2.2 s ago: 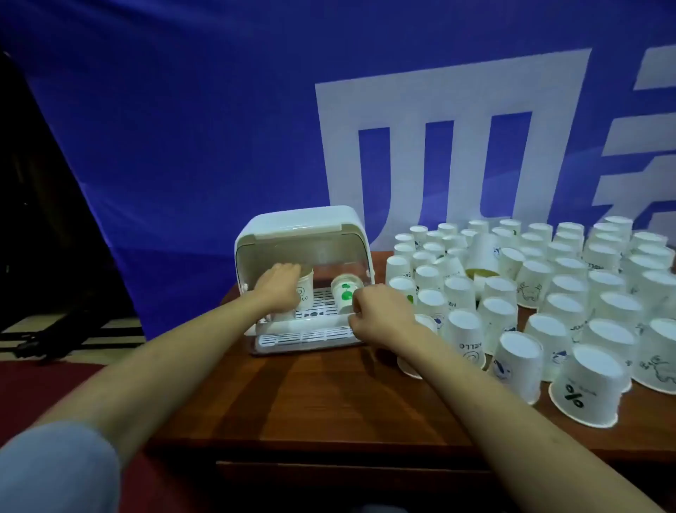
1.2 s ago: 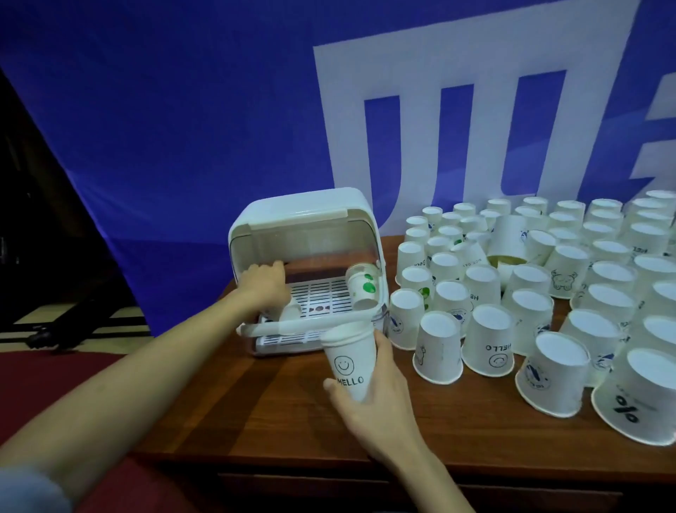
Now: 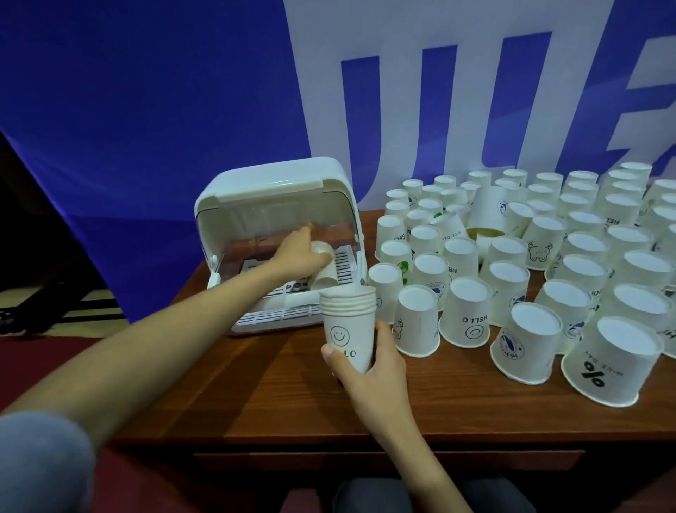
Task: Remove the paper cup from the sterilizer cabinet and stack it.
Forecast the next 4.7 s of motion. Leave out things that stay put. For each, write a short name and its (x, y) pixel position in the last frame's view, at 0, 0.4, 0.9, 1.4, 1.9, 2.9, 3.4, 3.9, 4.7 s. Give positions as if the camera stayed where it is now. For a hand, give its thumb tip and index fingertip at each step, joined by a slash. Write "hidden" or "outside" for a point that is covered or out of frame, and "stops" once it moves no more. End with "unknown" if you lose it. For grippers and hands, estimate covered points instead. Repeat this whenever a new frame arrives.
smiley HELLO paper cup stack: (350, 330) (346, 327) (345, 343) (361, 339) (358, 338) (370, 341) (441, 336) (450, 326) (440, 339)
green-print nested paper cups: (322, 265) (300, 252) (337, 312) hidden hidden hidden hidden hidden hidden
paper cup with animal drawing: (416, 320) (416, 320) (416, 320) (411, 326) (441, 302) (364, 303) hidden hidden hidden
paper cup with blue whale logo: (527, 342) (527, 342) (527, 342) (527, 342) (527, 342) (527, 342) (520, 345) (623, 229) (446, 293)
left hand: (330, 255)/(315, 234) (310, 241)/(296, 237) (337, 323)/(343, 293) (383, 364)/(354, 315) (381, 360)/(350, 314) (393, 358)/(367, 307) (459, 362)/(441, 311) (464, 350)/(456, 308) (451, 363)/(446, 323)
right hand: (325, 348)/(349, 321) (324, 350)/(352, 317) (328, 367)/(356, 337) (422, 341)/(409, 284) (475, 317)/(459, 273) (379, 293)/(364, 275) (534, 342)/(515, 273) (555, 284)/(606, 246) (442, 295)/(450, 255)

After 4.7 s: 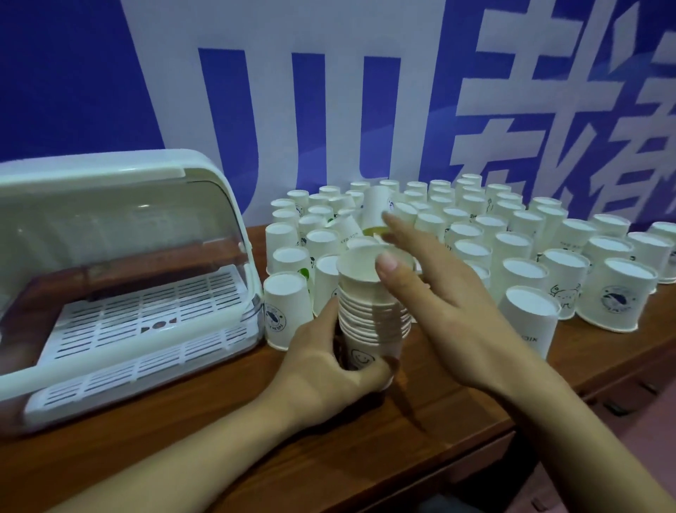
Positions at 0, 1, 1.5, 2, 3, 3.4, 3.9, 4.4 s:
smiley HELLO paper cup stack: (373, 330) (388, 313) (381, 321) (370, 306) stops
paper cup with percent sign: (527, 323) (541, 226) (381, 224) (381, 248) hidden hidden hidden hidden
paper cup with blue logo: (483, 283) (483, 283) (483, 283) (483, 283) (473, 284) (472, 290) (496, 236) (387, 234)
left hand: (392, 356)/(376, 309) (411, 342)/(386, 289) (394, 332)/(377, 292) (391, 324)/(369, 282) (411, 336)/(368, 276) (411, 335)/(369, 273) (406, 332)/(366, 270) (401, 330)/(362, 267)
right hand: (385, 259)/(374, 220) (556, 250)/(585, 230) (417, 261)/(405, 236) (410, 242)/(386, 214) (468, 296)/(472, 267) (455, 313)/(502, 269) (469, 282)/(487, 251) (401, 210)/(403, 173)

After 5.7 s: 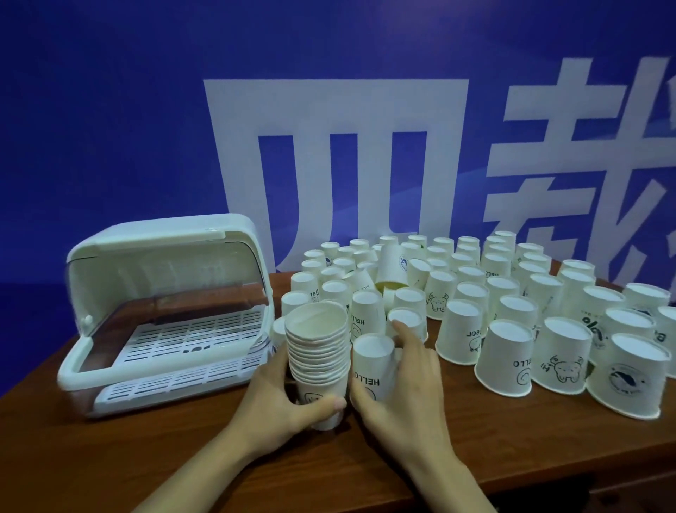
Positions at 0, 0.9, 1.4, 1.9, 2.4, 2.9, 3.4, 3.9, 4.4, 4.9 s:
smiley HELLO paper cup stack: (319, 367) (322, 367) (323, 375) (322, 366) (324, 364) (323, 364) (325, 363) (326, 371) (323, 366) (301, 354)
HELLO paper cup: (373, 367) (395, 314) (316, 300) (315, 318) hidden hidden hidden hidden hidden hidden
paper cup with blue logo: (406, 328) (406, 328) (406, 328) (406, 328) (406, 328) (403, 366) (389, 333) (313, 306) (296, 327) hidden
left hand: (344, 403)/(326, 343) (346, 399)/(328, 342) (340, 398)/(324, 349) (343, 398)/(324, 341) (346, 399)/(331, 347) (345, 399)/(332, 350) (347, 399)/(331, 346) (346, 397)/(330, 342) (343, 393)/(323, 345) (315, 372)/(309, 343)
right hand: (351, 375)/(389, 323) (378, 331)/(408, 316) (300, 328)/(332, 296) (331, 307)/(328, 295) (395, 341)/(414, 295) (390, 360)/(428, 332) (380, 334)/(408, 320) (318, 313)/(334, 302) (328, 304)/(312, 301) (373, 335)/(372, 318)

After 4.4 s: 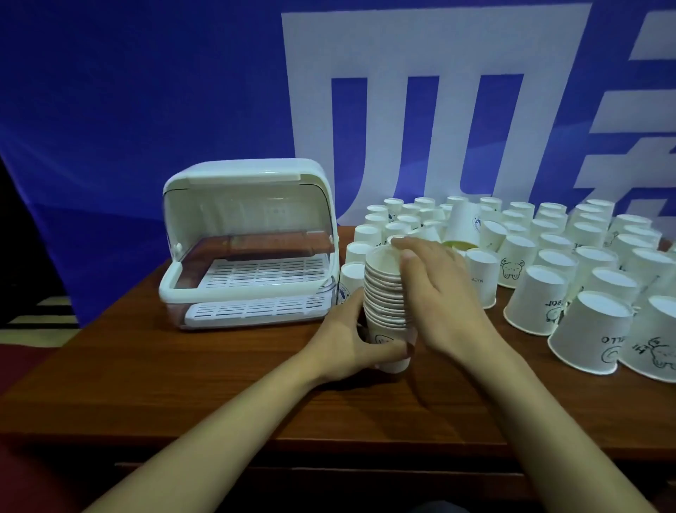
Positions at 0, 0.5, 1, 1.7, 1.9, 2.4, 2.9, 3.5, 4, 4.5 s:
smiley HELLO paper cup stack: (388, 314) (369, 299) (366, 299) (374, 305) (383, 311) (380, 299) (389, 307) (379, 300) (327, 293) (320, 292)
paper cup with blue whale logo: hidden (404, 280) (416, 292) (413, 298) (447, 269) (440, 202) (395, 222) (378, 248) hidden hidden
paper cup with blue whale logo: (352, 282) (352, 282) (352, 282) (352, 282) (352, 282) (352, 282) (352, 282) (352, 282) (364, 299) (394, 308)
left hand: (407, 341)/(389, 295) (385, 316)/(377, 290) (381, 309)/(376, 290) (386, 316)/(380, 291) (399, 324)/(389, 296) (404, 328)/(383, 295) (407, 329)/(383, 292) (403, 329)/(374, 289) (354, 318)/(322, 300) (343, 306)/(327, 304)
right hand: (406, 251)/(385, 249) (444, 290)/(441, 275) (400, 306)/(425, 282) (383, 324)/(409, 259) (420, 275)/(462, 242) (428, 204)/(484, 163) (387, 233)/(429, 185) (410, 234)/(387, 228) (364, 325)/(360, 264) (384, 318)/(412, 303)

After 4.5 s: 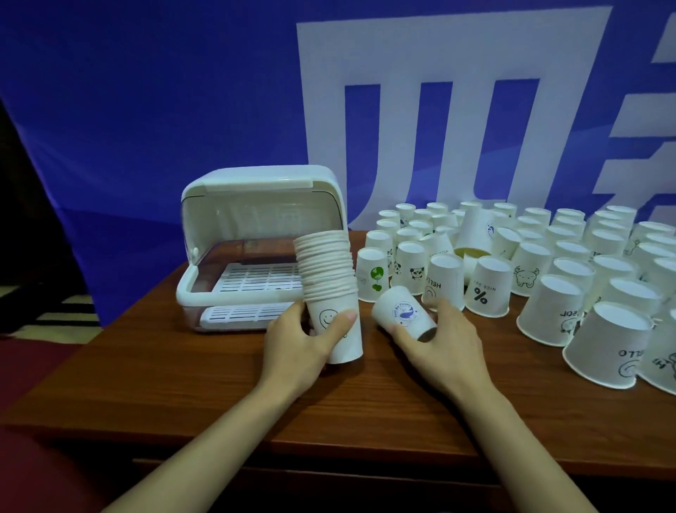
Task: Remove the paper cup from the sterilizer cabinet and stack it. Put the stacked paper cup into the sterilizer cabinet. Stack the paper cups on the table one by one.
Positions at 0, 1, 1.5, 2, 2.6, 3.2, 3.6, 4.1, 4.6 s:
smiley HELLO paper cup stack: (330, 297) (310, 251) (305, 260) (241, 243) stops
paper cup with blue whale logo: (404, 314) (409, 310) (407, 308) (406, 310) (404, 306) (400, 302) (409, 294) (407, 292) (414, 293)
HELLO paper cup: (444, 281) (444, 281) (444, 281) (444, 281) (444, 281) (444, 281) (444, 281) (440, 274) (473, 241)
left hand: (353, 312)/(337, 309) (283, 242)/(254, 253) (321, 254)/(287, 256) (261, 253)/(225, 239) (283, 249)/(247, 214) (362, 292)/(374, 275) (377, 295)/(384, 263) (434, 309)/(392, 258) (434, 313)/(393, 260)
right hand: (393, 325)/(421, 309) (400, 313)/(415, 315) (399, 314)/(414, 313) (397, 315)/(411, 313) (398, 327)/(428, 302) (392, 330)/(410, 309) (398, 317)/(434, 281) (434, 294)/(462, 233) (471, 255)/(521, 237)

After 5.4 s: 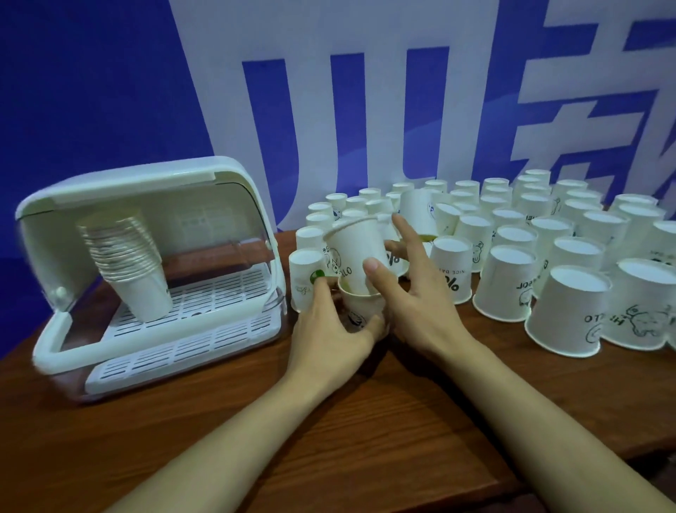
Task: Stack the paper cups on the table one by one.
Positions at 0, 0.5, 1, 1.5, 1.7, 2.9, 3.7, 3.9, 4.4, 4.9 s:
paper cup with blue whale logo: (362, 306) (367, 312) (373, 303) (373, 303) (373, 305) (373, 306) (366, 293) (364, 293) (355, 296) (353, 294)
HELLO paper cup: (357, 254) (365, 277) hidden hidden hidden hidden hidden hidden hidden hidden
paper cup with percent sign: (451, 270) (451, 270) (442, 268) (415, 216) (379, 225) (372, 267) hidden hidden hidden hidden
paper cup with percent sign: (381, 240) (381, 240) (381, 240) (381, 240) (381, 240) (381, 240) (388, 235) (394, 244) (340, 229) (347, 258)
left hand: (387, 315)/(350, 286) (393, 320)/(355, 290) (391, 315)/(356, 286) (393, 314)/(357, 287) (393, 319)/(359, 289) (395, 317)/(358, 293) (386, 307)/(350, 290) (384, 305)/(346, 286) (377, 305)/(342, 277) (376, 304)/(341, 285)
right hand: (369, 261)/(394, 211) (390, 262)/(371, 259) (446, 272)/(456, 207) (390, 244)/(450, 215) (372, 236)/(380, 233) (394, 246)/(395, 208) (387, 265)/(372, 196) (389, 258)/(397, 212) (332, 245)/(345, 206) (349, 237)/(338, 241)

